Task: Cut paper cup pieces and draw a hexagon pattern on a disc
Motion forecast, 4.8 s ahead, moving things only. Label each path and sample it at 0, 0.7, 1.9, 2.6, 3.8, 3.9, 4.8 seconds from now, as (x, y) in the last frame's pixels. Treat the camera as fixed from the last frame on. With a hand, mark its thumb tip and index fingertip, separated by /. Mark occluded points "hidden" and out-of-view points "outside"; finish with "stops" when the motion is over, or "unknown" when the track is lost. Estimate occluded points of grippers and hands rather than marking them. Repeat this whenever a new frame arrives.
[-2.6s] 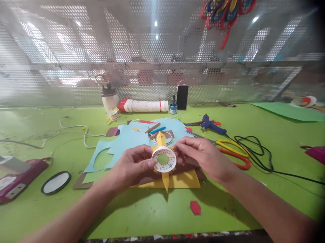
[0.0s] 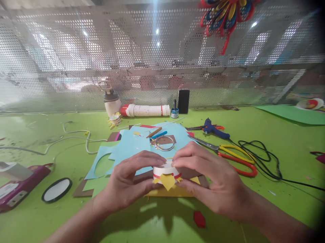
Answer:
left hand: (157, 187)/(164, 167) (156, 187)/(167, 156) (161, 191)/(163, 157) (160, 193)/(161, 158) (160, 197)/(161, 162) (161, 198)/(161, 161) (160, 194)/(161, 160)
right hand: (180, 178)/(174, 171) (177, 180)/(170, 171) (168, 182)/(165, 157) (167, 183)/(164, 156) (172, 187)/(165, 160) (171, 187)/(166, 160) (169, 184)/(165, 160)

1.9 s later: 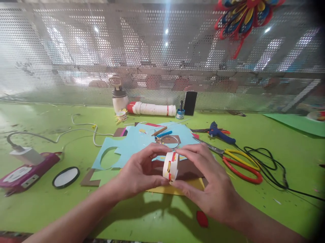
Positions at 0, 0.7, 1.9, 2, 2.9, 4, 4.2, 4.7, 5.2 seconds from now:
left hand: (170, 186)/(172, 154) (169, 188)/(171, 155) (169, 192)/(172, 158) (170, 193)/(173, 157) (168, 189)/(172, 156) (169, 186)/(175, 154) (169, 185)/(175, 156) (169, 184)/(174, 157) (167, 177)/(174, 151)
right hand: (176, 179)/(175, 154) (175, 179)/(175, 153) (180, 183)/(177, 157) (179, 184)/(177, 157) (178, 181)/(176, 157) (177, 177)/(177, 155) (176, 176)/(178, 155) stops

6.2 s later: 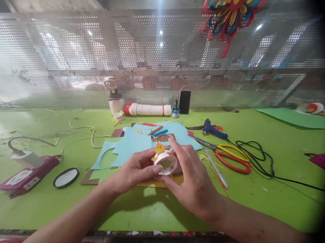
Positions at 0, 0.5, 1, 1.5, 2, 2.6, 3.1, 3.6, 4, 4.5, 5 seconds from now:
paper cup turtle with yellow limbs: (165, 163) (165, 170) (166, 172) (164, 173) (152, 152) (161, 168) stops
left hand: (162, 169)/(171, 161) (167, 172)/(175, 166) (168, 176)/(172, 172) (167, 173)/(166, 170) (155, 147)/(158, 149) (164, 162)/(166, 166) (165, 161)/(164, 166) (164, 162)/(164, 166) stops
right hand: (163, 172)/(169, 140) (171, 158)/(169, 157) (172, 160)/(170, 165) (172, 154)/(167, 157) (161, 165)/(164, 176) (166, 157)/(170, 161) (167, 156)/(171, 161) (167, 155)/(171, 162) (168, 156)/(171, 164) (166, 158)/(171, 165) (165, 156)/(168, 161)

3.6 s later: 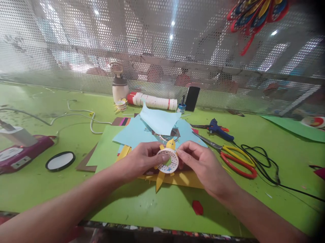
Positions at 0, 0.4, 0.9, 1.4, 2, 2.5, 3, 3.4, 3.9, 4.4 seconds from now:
paper cup turtle with yellow limbs: (167, 161) (167, 161) (166, 163) (165, 162) (164, 161) (164, 164) (161, 160) (158, 152) (158, 154) (159, 155)
left hand: (173, 156)/(170, 161) (173, 157)/(170, 161) (171, 159)/(167, 163) (173, 159)/(167, 161) (169, 158)/(173, 160) (171, 161)/(173, 161) (171, 160)/(178, 161) (164, 154)/(169, 155) (164, 156)/(168, 152) (164, 157)/(168, 150)
right hand: (176, 149)/(179, 158) (176, 150)/(178, 159) (174, 153)/(178, 161) (174, 150)/(175, 156) (181, 146)/(176, 151) (175, 151)/(172, 155) (179, 146)/(175, 153) (175, 152)/(174, 160) (173, 157)/(171, 163) (173, 158)/(171, 164)

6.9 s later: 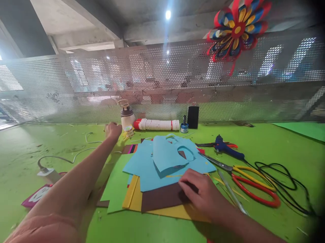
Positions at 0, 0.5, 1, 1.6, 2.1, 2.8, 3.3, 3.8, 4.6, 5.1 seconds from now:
light blue sheet with round cutouts: (170, 153) (167, 156) (169, 125) (149, 126) (186, 133) (182, 155) (254, 132) hidden (185, 192) (182, 192)
bunch of brown and light blue sheets: (164, 180) (164, 180) (164, 180) (164, 180) (164, 180) (164, 180) (172, 176) (170, 158) (169, 152) (171, 153)
left hand: (123, 122)/(120, 122) (151, 148)/(150, 144) unknown
right hand: (183, 182)/(182, 191) (171, 168)/(170, 157) (183, 131)/(185, 128) (193, 138)/(178, 125) (206, 129)/(200, 129) (194, 148)/(194, 146) (281, 126)/(275, 129) outside (184, 211)/(178, 210) (178, 212)/(175, 209)

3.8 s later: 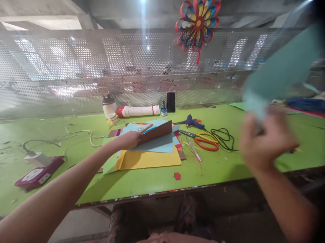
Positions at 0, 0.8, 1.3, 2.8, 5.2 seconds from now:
light blue sheet with round cutouts: (282, 71) (160, 148) (159, 150) (158, 149) hidden
bunch of brown and light blue sheets: (151, 133) (150, 130) (152, 130) (149, 133) (149, 144)
left hand: (144, 141)/(144, 139) (142, 137)/(141, 133) (143, 142)/(142, 138) (137, 147)/(141, 146) unknown
right hand: (225, 134)/(228, 117) (161, 162)/(157, 163) (157, 165)/(156, 164) (159, 142)/(157, 138) (156, 111)/(155, 107)

